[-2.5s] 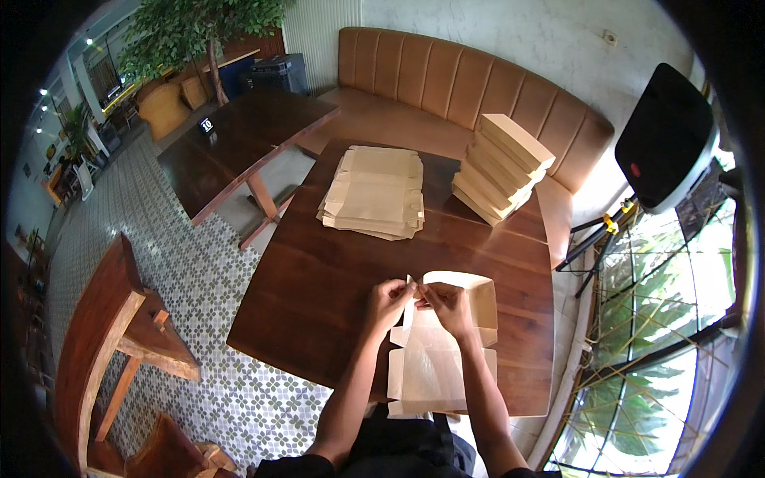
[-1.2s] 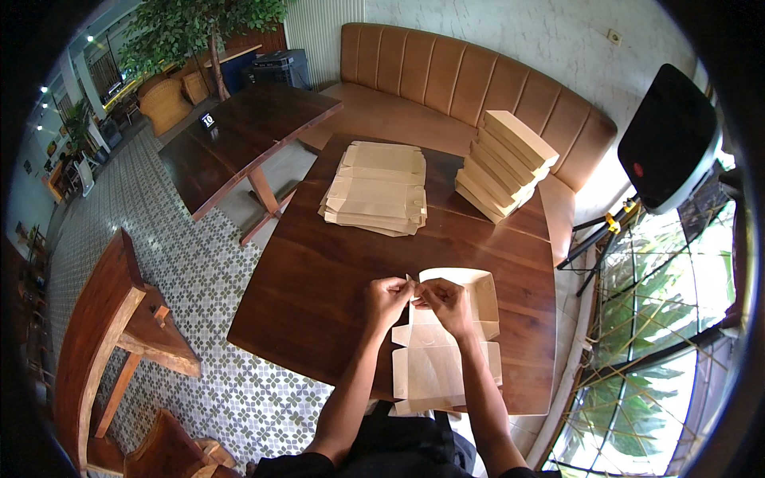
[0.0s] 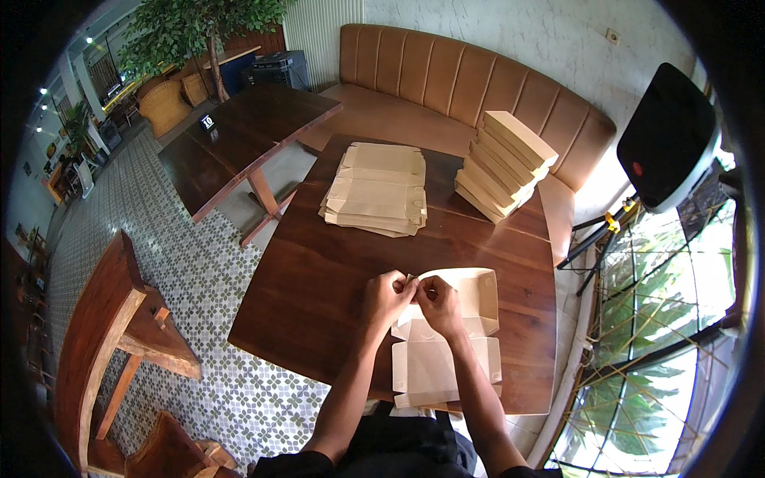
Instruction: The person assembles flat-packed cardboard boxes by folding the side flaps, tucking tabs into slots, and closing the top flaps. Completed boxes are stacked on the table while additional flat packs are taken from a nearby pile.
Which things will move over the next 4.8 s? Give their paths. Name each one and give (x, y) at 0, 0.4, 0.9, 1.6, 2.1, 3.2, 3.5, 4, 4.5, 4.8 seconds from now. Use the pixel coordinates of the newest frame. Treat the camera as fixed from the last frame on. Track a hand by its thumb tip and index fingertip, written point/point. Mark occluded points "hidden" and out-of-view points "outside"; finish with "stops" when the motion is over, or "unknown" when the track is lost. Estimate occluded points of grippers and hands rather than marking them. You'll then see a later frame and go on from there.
brown cardboard box: (445, 338) (429, 337) (432, 345) (430, 350) (428, 345) (423, 329) (423, 331) (424, 332) (429, 324) (430, 318)
left hand: (415, 279)/(405, 286) (408, 281)/(401, 285) (396, 285)/(392, 285) (389, 306)/(380, 290) (476, 347)/(466, 348) (458, 343)/(451, 338) (459, 348)/(453, 341) (365, 313)/(359, 309) (388, 301)/(386, 287) (395, 304)/(388, 286)
right hand: (417, 285)/(419, 289) (415, 289)/(416, 292) (490, 317)/(491, 312) (482, 339)/(483, 337) (476, 322)/(480, 319) (479, 322)/(485, 317) (479, 320)/(483, 318) (477, 348)/(478, 344) (477, 326)/(480, 317) (479, 328)/(487, 313)

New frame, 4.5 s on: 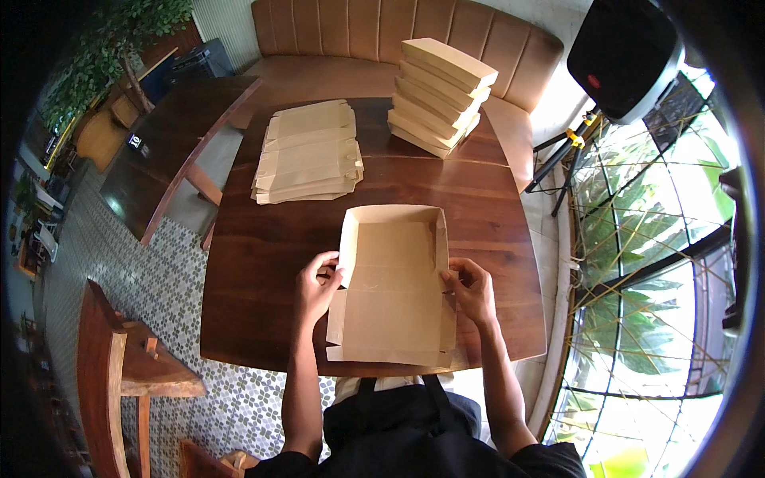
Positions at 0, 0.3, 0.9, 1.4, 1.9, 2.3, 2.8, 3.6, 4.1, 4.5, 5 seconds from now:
brown cardboard box: (392, 283) (390, 278) (381, 265) (399, 274) (397, 266) (397, 254) (380, 246) (373, 249) (365, 272) (362, 286) (390, 256)
left hand: (342, 269)/(337, 255) (349, 271)/(338, 253) (327, 247)/(328, 249) (353, 319)/(350, 322) (340, 243)/(333, 220) (339, 284)/(333, 290) (341, 270)/(336, 283) (426, 216)/(408, 226) (411, 250)/(405, 255) (409, 272)/(407, 280) (428, 261)/(424, 262)
right hand: (445, 274)/(446, 263) (447, 277)/(452, 259) (442, 281)/(449, 262) (464, 239)/(465, 221) (485, 243)/(488, 233) (488, 271)/(491, 263) (443, 277)/(450, 265) (436, 265)/(438, 253) (433, 278)/(434, 267) (425, 282)/(429, 279) (446, 279)/(448, 289)

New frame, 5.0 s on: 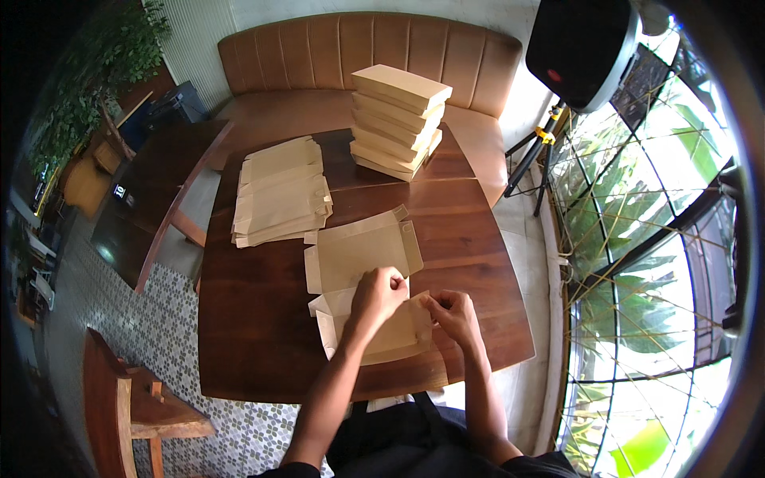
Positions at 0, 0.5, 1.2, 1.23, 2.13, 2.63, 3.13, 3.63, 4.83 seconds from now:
brown cardboard box: (366, 284) (353, 293) (354, 293) (354, 293) (354, 296) (354, 297) (355, 299) stops
left hand: (403, 284)/(400, 285) (400, 302)/(401, 302) (401, 306)/(402, 304) (402, 306)/(403, 304) (401, 306)/(400, 304) (401, 308)/(401, 306) (400, 312)/(396, 310) (399, 310)/(396, 310) (404, 308)/(405, 316)
right hand: (423, 300)/(427, 308) (415, 302)/(409, 309) (410, 305)/(409, 311) (410, 305)/(409, 311) (412, 305)/(410, 312) (412, 305)/(410, 311) (405, 309)/(414, 312) (407, 306)/(417, 307) (413, 310)/(413, 312)

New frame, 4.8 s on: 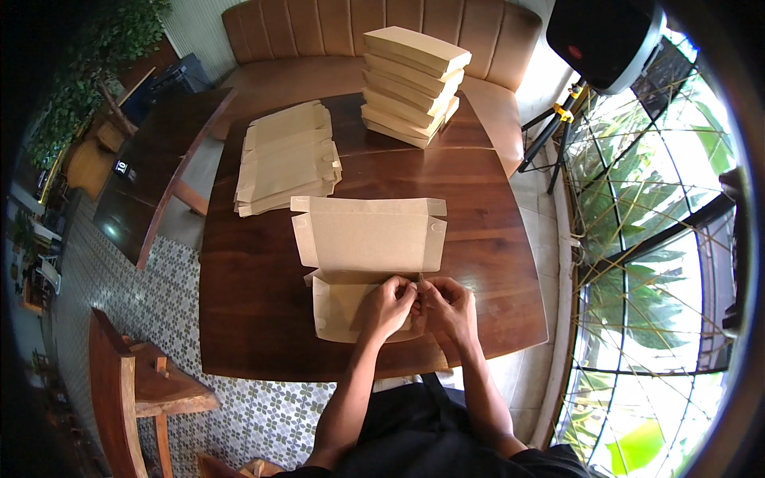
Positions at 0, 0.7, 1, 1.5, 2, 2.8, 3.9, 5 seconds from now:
brown cardboard box: (368, 268) (367, 277) (368, 264) (390, 279) (382, 253) (387, 257) (380, 259) (387, 256)
left hand: (415, 283)/(416, 292) (317, 290)/(307, 292) (330, 311)/(325, 308) (322, 315)/(324, 315) (325, 304)/(325, 301) (332, 298)/(331, 293) (336, 302)/(328, 301) (338, 301)/(331, 300)
right hand: (425, 286)/(425, 287) (426, 285)/(437, 274) (352, 298)/(340, 286) (340, 295)/(328, 288) (332, 291)/(331, 279) (347, 291)/(344, 283) (344, 298)/(343, 288) (348, 303)/(345, 293)

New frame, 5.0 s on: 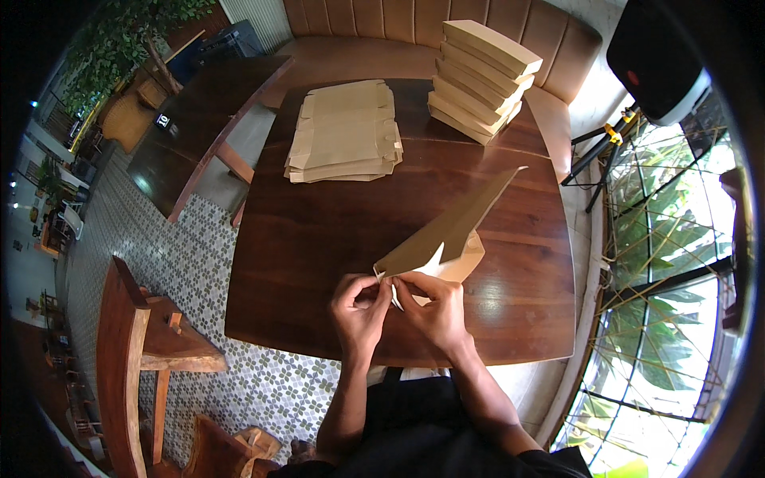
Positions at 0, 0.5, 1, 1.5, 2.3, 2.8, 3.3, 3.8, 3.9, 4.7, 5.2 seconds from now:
brown cardboard box: (445, 245) (443, 243) (436, 240) (425, 246) (430, 244) (410, 251) (403, 248) (401, 250) (403, 244) (410, 232) (413, 230)
left hand: (387, 283)/(380, 280) (386, 284)/(381, 285) (376, 281)/(377, 277) (356, 272)/(359, 270) (370, 277)/(370, 274) (353, 267)/(347, 271) (348, 266)/(348, 270) (350, 264)/(351, 272) (355, 260)/(354, 265) (363, 244)/(355, 252) (359, 211)/(334, 185)
right hand: (399, 286)/(397, 275) (406, 278)/(403, 269) (390, 283)/(390, 268) (382, 283)/(374, 270) (386, 284)/(375, 272) (369, 272)/(364, 264) (357, 265)/(354, 272) (452, 229)/(457, 219) (454, 230)/(462, 218) (466, 220)/(466, 221) (477, 224)/(476, 216)

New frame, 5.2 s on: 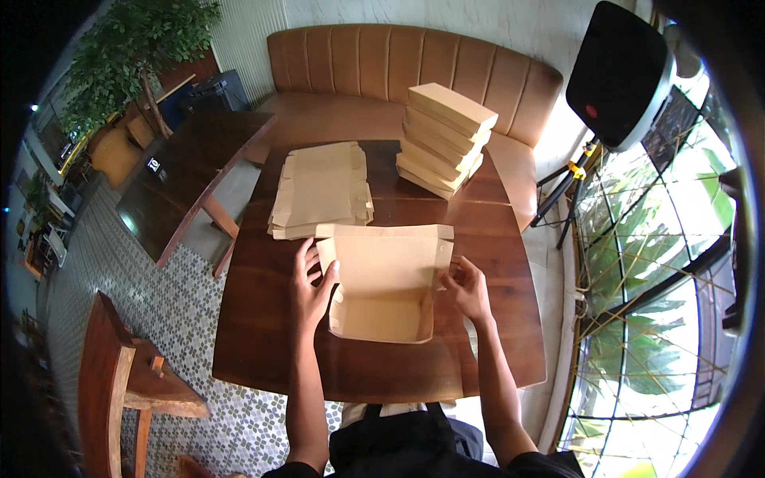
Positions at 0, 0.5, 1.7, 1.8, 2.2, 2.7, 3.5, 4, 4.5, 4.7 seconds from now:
brown cardboard box: (384, 281) (388, 288) (371, 302) (371, 303) (372, 301) (371, 297) (367, 292) (369, 288) (366, 275) (367, 272)
left hand: (336, 265)/(314, 242) (405, 233)/(399, 247) (430, 274)/(430, 274) (430, 276)/(430, 275) (429, 275)/(428, 275) (421, 270)/(426, 268) (421, 276)/(420, 268) stops
right hand: (442, 272)/(440, 265) (445, 264)/(444, 259) (438, 275)/(434, 272) (437, 274)/(434, 271) (436, 272)/(436, 270) (435, 272)/(437, 270) (430, 275)/(435, 272) stops

